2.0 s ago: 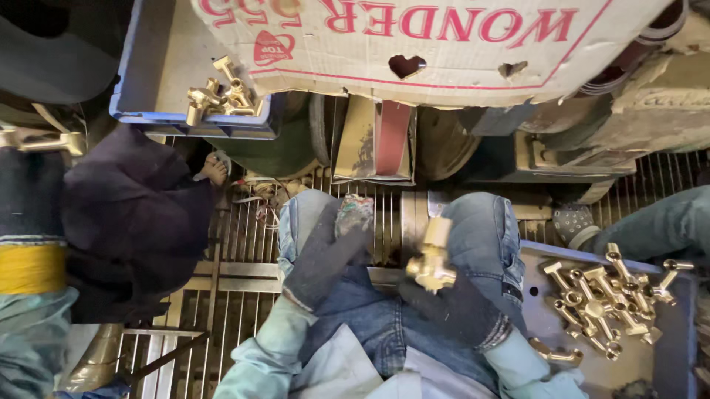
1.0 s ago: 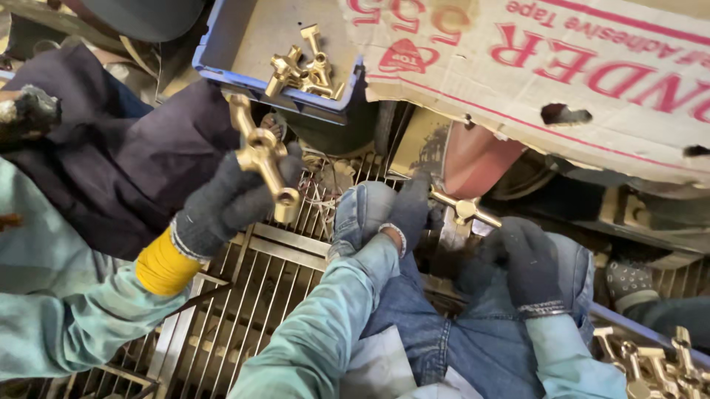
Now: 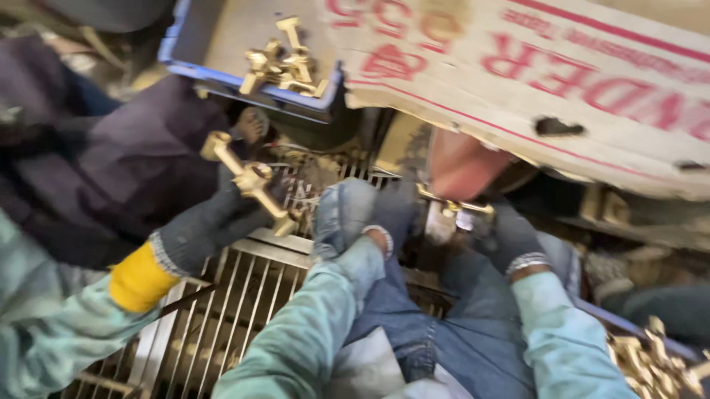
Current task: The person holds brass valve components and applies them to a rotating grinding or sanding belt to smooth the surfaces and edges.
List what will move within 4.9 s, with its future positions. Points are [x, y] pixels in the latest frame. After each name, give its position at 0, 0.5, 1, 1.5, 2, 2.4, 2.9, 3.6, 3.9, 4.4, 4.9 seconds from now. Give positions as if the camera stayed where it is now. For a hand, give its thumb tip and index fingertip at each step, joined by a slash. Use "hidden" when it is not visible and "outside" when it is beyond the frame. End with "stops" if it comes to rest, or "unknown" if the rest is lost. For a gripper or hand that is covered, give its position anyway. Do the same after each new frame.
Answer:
brass valve body: [453, 205] [489, 253] [428, 235] [419, 220] [423, 205] [421, 199] [426, 196] [444, 279] [480, 296] [483, 310] [480, 302]
left hand: [417, 184]/[416, 179] [454, 293]/[435, 238] [386, 216]/[392, 208] [391, 203]/[392, 199] [398, 192]/[396, 190] [393, 178]/[395, 187] [393, 201]/[397, 172] [396, 243]/[410, 221] [461, 316]/[444, 261] [491, 364]/[469, 305] [480, 339]/[450, 290]
right hand: [479, 230]/[489, 200] [524, 247]/[513, 216] [474, 245]/[465, 230] [460, 242]/[460, 230] [438, 227]/[440, 219] [448, 226]/[445, 218] [469, 207]/[454, 215] [478, 329]/[498, 294] [524, 303]/[502, 266] [488, 312]/[511, 275] [504, 293]/[496, 262]

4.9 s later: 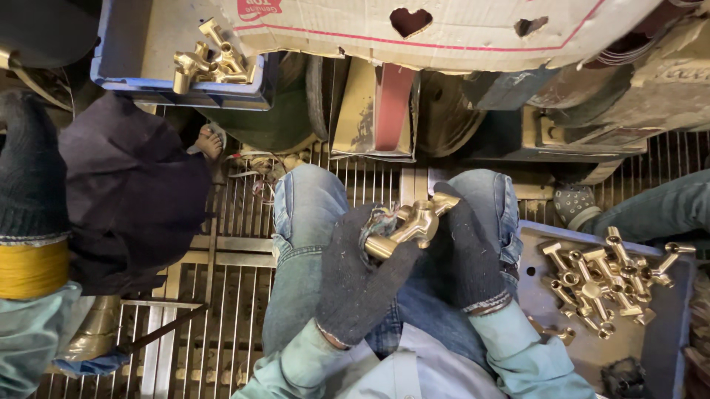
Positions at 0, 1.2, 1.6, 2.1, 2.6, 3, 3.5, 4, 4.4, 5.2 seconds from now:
brass valve body: [419, 223] [402, 172] [403, 169] [403, 168] [403, 167] [403, 169] [406, 170] [418, 212] [404, 166] [401, 165]
left hand: [412, 246]/[382, 211] [360, 160]/[364, 155] [358, 159]/[365, 154] [355, 144]/[362, 150] [358, 148]/[365, 155] [358, 147]/[366, 155] [358, 151]/[364, 154] [411, 251]/[377, 209] [360, 148]/[361, 143] [357, 144]/[362, 151]
right hand: [446, 215]/[438, 191] [436, 183]/[424, 167] [433, 180]/[425, 166] [438, 179]/[427, 161] [427, 164]/[428, 164] [431, 166]/[432, 162] [443, 182]/[432, 160] [430, 209]/[432, 174] [437, 168]/[433, 161] [429, 160]/[420, 164]

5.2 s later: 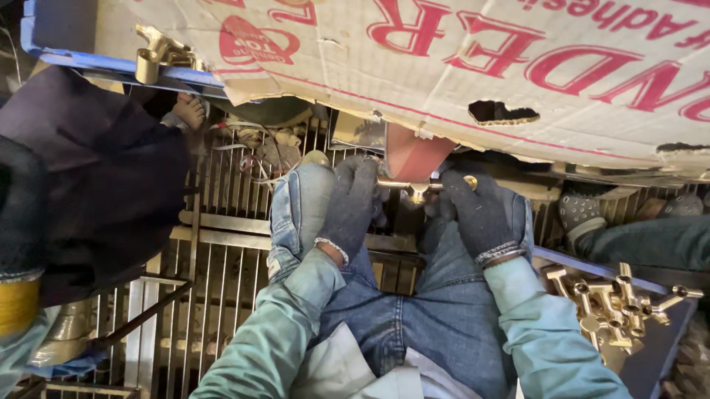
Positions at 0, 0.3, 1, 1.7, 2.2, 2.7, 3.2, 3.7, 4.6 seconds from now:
brass valve body: [418, 188] [416, 191] [427, 244] [440, 293] [444, 241] [411, 193] [419, 200] [456, 327] [404, 191]
left hand: [371, 163]/[375, 168] [365, 161]/[372, 158] [389, 225]/[372, 197] [366, 273]/[358, 240] [408, 243]/[405, 206] [400, 192]/[399, 200] [405, 190]/[407, 206] [398, 247]/[399, 218] [364, 164]/[374, 165]
right hand: [450, 184]/[438, 186] [449, 197]/[437, 184] [448, 233]/[445, 207] [472, 268]/[468, 222] [431, 245]/[443, 201] [422, 191]/[420, 176] [426, 194]/[422, 174] [463, 280]/[443, 251] [432, 186]/[430, 203]

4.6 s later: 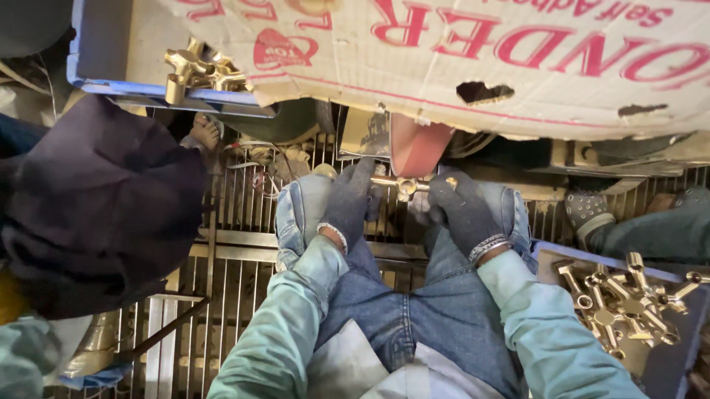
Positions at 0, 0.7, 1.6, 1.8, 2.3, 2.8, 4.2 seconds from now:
brass valve body: [407, 186] [398, 185] [327, 222] [243, 121] [154, 82] [154, 82] hidden
brass valve body: hidden hidden hidden hidden [187, 188] [314, 249] outside
left hand: [369, 167]/[379, 169] [363, 169]/[370, 180] [294, 168]/[298, 140] [197, 111]/[204, 100] [157, 95]/[137, 91] [309, 271]/[303, 240] [380, 219]/[384, 215]
right hand: [435, 184]/[435, 201] [433, 192]/[435, 192] [405, 266]/[408, 239] [403, 259]/[405, 237] [409, 254]/[411, 236] [373, 338]/[349, 256] outside

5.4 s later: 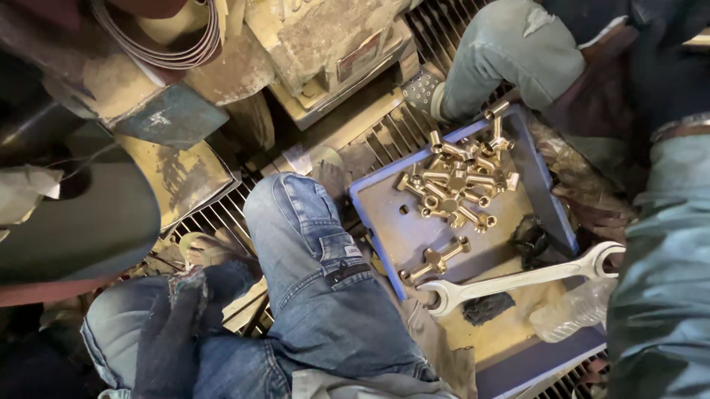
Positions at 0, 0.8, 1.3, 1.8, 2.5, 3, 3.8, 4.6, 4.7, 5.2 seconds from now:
brass valve body: hidden [694, 32] [686, 9] [588, 68] [470, 138] [266, 248] [235, 215] [257, 205] [255, 217] [226, 228]
left hand: [198, 306]/[197, 283] [189, 311]/[188, 287] [196, 311]/[195, 284] [202, 301]/[206, 277] [204, 282]/[222, 266] [195, 356]/[178, 322] [132, 269]/[159, 272] [256, 217]/[240, 210] [235, 245]/[227, 236] [142, 299]/[149, 288]
right hand: [646, 61]/[664, 36] [600, 53]/[617, 20] [566, 61]/[580, 29] [540, 79]/[553, 43] [457, 164]/[468, 149] [213, 346]/[198, 298] [220, 221]/[214, 228] [185, 256]/[195, 244] [198, 246]/[205, 240] [201, 227]/[197, 232]

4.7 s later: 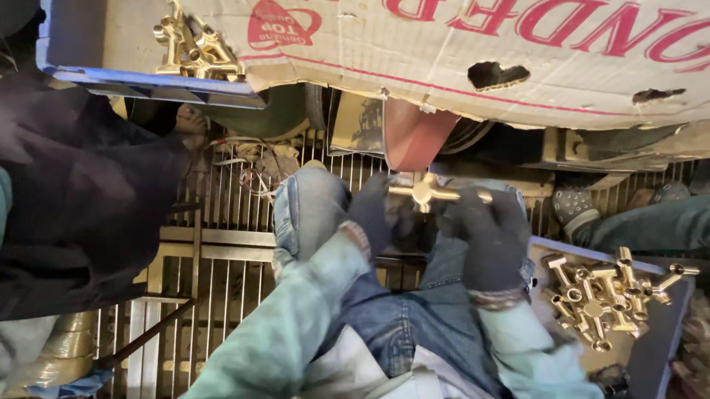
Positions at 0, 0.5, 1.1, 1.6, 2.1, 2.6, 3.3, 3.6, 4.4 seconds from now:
brass valve body: [423, 193] [394, 183] [385, 194] [414, 182] [405, 174] [419, 175] [385, 184] [388, 170] [389, 159]
left hand: [394, 202]/[392, 189] [356, 195]/[359, 189] [381, 207]/[362, 191] [379, 168]/[385, 162] [362, 150]/[376, 171] [375, 157]/[371, 155] [340, 185]/[342, 171] [348, 160]/[351, 154] [355, 176]/[364, 157]
right hand: [462, 196]/[458, 195] [431, 176]/[414, 175] [394, 212]/[401, 195] [460, 196]/[453, 206] [450, 182]/[444, 178] [459, 200]/[456, 187] [437, 177]/[420, 179] [426, 165]/[412, 172] [440, 159]/[422, 170]

